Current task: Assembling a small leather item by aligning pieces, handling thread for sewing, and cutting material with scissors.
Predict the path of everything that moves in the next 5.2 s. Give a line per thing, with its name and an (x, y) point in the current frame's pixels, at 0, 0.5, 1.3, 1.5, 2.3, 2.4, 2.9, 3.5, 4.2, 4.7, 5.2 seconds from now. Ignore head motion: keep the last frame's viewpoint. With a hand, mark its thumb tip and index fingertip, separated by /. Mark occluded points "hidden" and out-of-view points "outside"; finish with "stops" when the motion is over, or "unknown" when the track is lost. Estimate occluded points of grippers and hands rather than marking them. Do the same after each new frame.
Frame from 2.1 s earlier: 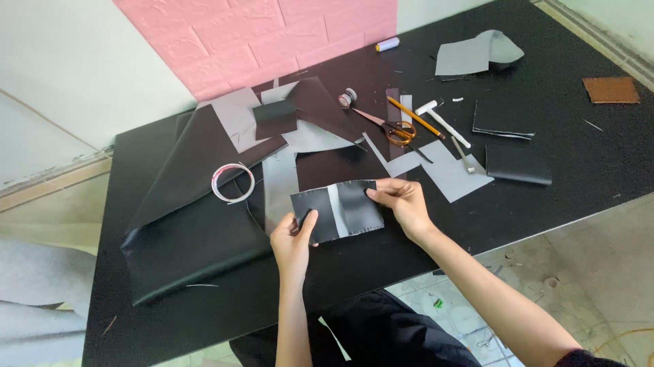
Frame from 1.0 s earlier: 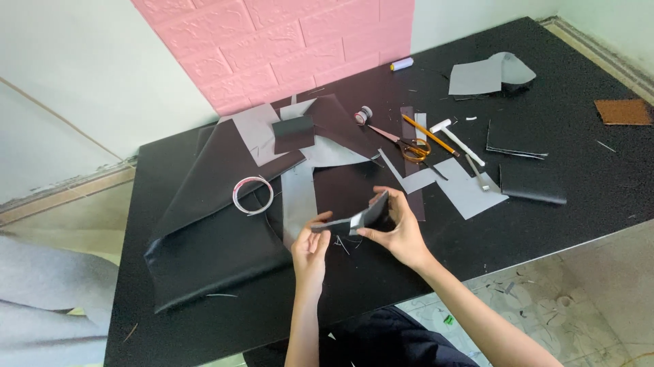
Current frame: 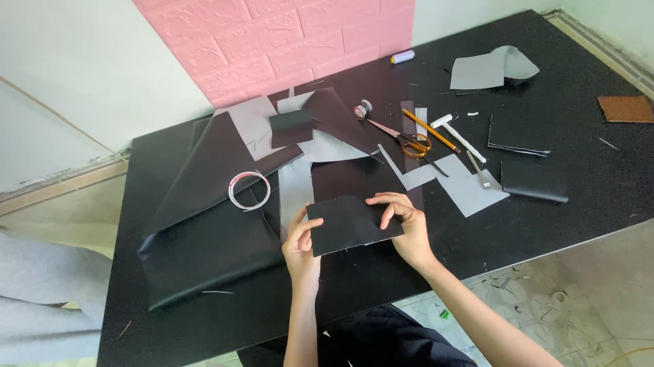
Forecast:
small black leather bifold wallet: (354, 222) (356, 204) (362, 225) (360, 225) (356, 234) (357, 232) (364, 220) (349, 217) (358, 220) (358, 227) (366, 221)
left hand: (327, 227)/(324, 222) (318, 224)/(314, 216) (359, 242)/(357, 224) (357, 242)/(356, 225) (344, 232)/(343, 224) (341, 232)/(342, 225) (323, 223)/(335, 213) (292, 226)/(328, 216) (318, 225)/(336, 220) (350, 236)/(336, 212) (323, 225)/(332, 207)
right hand: (370, 218)/(380, 230) (369, 208)/(378, 202) (377, 212)/(365, 224) (378, 212)/(367, 231) (360, 217)/(365, 238) (364, 213)/(365, 234) (380, 208)/(371, 221) (378, 210)/(368, 211) (383, 212)/(373, 209) (363, 221)/(353, 216) (370, 212)/(361, 206)

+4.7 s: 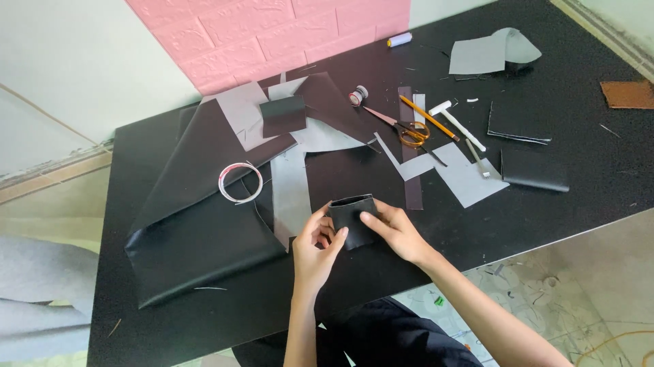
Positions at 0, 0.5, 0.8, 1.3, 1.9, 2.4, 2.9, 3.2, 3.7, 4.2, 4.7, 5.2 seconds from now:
small black leather bifold wallet: (354, 221) (362, 215) (358, 216) (346, 215) (345, 229) (355, 208) (356, 209) (326, 209) (327, 223) (345, 215) (341, 223) (339, 242)
left hand: (345, 230)/(331, 206) (317, 219)/(326, 201) (307, 220)/(327, 202) (308, 221)/(327, 207) (345, 227)/(336, 212) (340, 226)/(333, 202) (339, 227)/(331, 204) (299, 208)/(310, 215) (287, 204)/(340, 184) (298, 225)/(333, 198) (324, 263)/(310, 215) (308, 278)/(298, 221)
right hand: (359, 215)/(348, 209) (366, 205)/(357, 198) (376, 200)/(361, 196) (374, 202)/(361, 195) (352, 220)/(349, 220) (373, 203)/(361, 205) (367, 206)/(359, 201) (357, 221)/(357, 221) (353, 247)/(350, 251) (344, 251)/(327, 205) (348, 266)/(327, 209) (343, 269)/(321, 207)

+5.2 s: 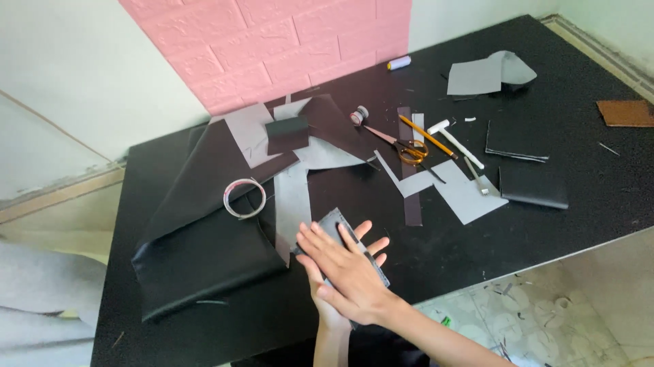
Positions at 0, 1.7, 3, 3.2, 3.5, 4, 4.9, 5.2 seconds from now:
small black leather bifold wallet: (340, 255) (358, 231) (349, 255) (356, 250) (352, 249) (358, 251) (356, 246) (347, 242)
left hand: (309, 291)/(301, 234) (350, 226)/(316, 199) (342, 255)/(327, 240) (342, 254)/(308, 232) (336, 254)/(335, 249) (334, 251)/(334, 243) (328, 245)/(325, 237) (320, 244)/(315, 235)
right hand: (343, 281)/(323, 220) (370, 225)/(346, 217) (355, 271)/(348, 234) (359, 253)/(360, 251) (358, 250)/(354, 242) (363, 245)/(359, 245) (367, 244)/(358, 229) (365, 257)/(351, 250)

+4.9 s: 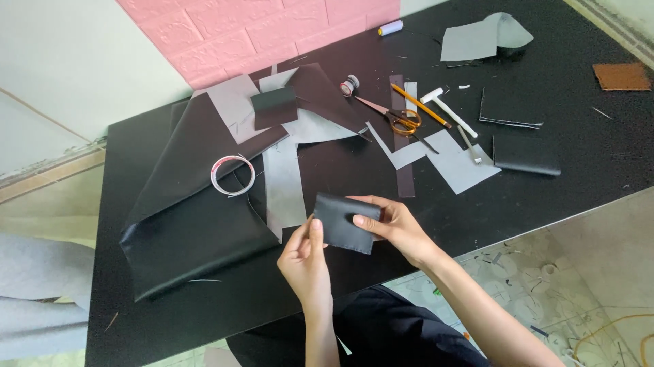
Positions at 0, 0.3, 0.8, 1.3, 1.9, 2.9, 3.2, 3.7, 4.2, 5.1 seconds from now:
small black leather bifold wallet: (345, 223) (336, 218) (335, 210) (329, 229) (332, 230) (306, 254) (243, 280) (323, 207) (331, 186) (325, 164)
left hand: (316, 223)/(314, 215) (308, 222)/(303, 213) (293, 227)/(310, 209) (325, 222)/(324, 216) (328, 226)/(315, 211) (286, 255)/(289, 250) (218, 282)/(219, 277) (314, 191)/(315, 186) (328, 166)/(326, 166) (295, 151)/(294, 147)
right hand: (356, 220)/(347, 206) (354, 234)/(340, 227) (364, 220)/(362, 225) (355, 219)/(346, 210) (356, 222)/(351, 218) (373, 217)/(366, 210) (376, 205)/(369, 198) (366, 225)/(361, 222) (393, 186)/(387, 183) (410, 110)/(408, 104)

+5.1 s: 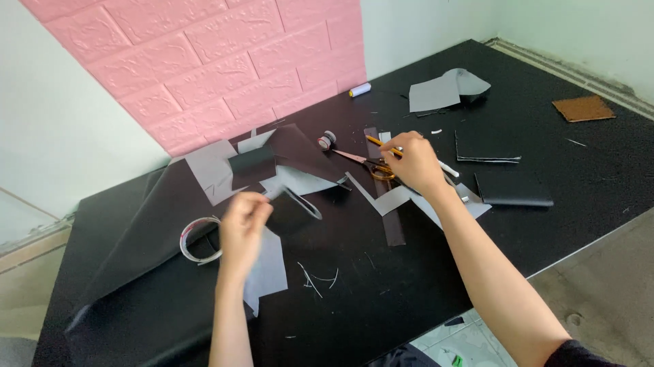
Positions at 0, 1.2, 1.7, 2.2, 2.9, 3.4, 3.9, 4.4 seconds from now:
small black leather bifold wallet: (292, 211) (277, 207) (295, 219) (293, 228) (252, 251) stops
sewing needle: (576, 143) hidden (572, 140) (468, 167) (279, 217) hidden hidden hidden
left hand: (266, 204)/(265, 201) (248, 200)/(246, 197) (271, 206)/(270, 202) (287, 207)/(283, 203) (285, 213)/(284, 208) (174, 273)/(185, 181) (230, 249)/(194, 189) (230, 232)/(164, 184)
right hand: (385, 156)/(382, 150) (562, 142)/(568, 133) (576, 146)/(584, 146) (366, 149)/(366, 146) (297, 208)/(296, 205) (310, 195)/(312, 195) (315, 185)/(316, 182) (285, 192)/(287, 190)

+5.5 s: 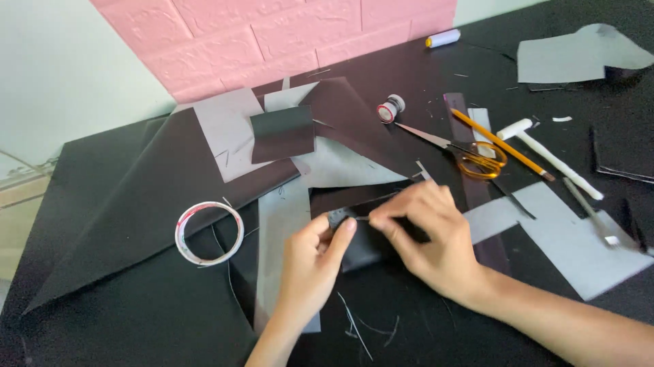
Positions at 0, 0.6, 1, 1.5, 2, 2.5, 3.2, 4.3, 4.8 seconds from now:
small black leather bifold wallet: (368, 234) (366, 228) (368, 247) (367, 250) (367, 253) (374, 255) (366, 256) (382, 272) (382, 275)
sewing needle: (363, 218) (362, 218) (365, 216) (366, 219) (364, 221) hidden hidden (376, 224) (375, 227)
left hand: (352, 224)/(359, 228) (348, 233)/(362, 232) (355, 225)/(350, 254) (351, 228)/(368, 230) (352, 231)/(364, 237) (348, 226)/(343, 252) (338, 227)/(355, 223) (361, 237)/(362, 259) (361, 239)/(354, 265)
right hand: (377, 219)/(378, 217) (375, 228)/(376, 230) (377, 228)/(376, 227) (377, 225)/(373, 227) (375, 226)/(371, 229) (447, 151)/(449, 157) (558, 114)/(555, 105) (389, 228)/(385, 228) (387, 230)/(381, 227)

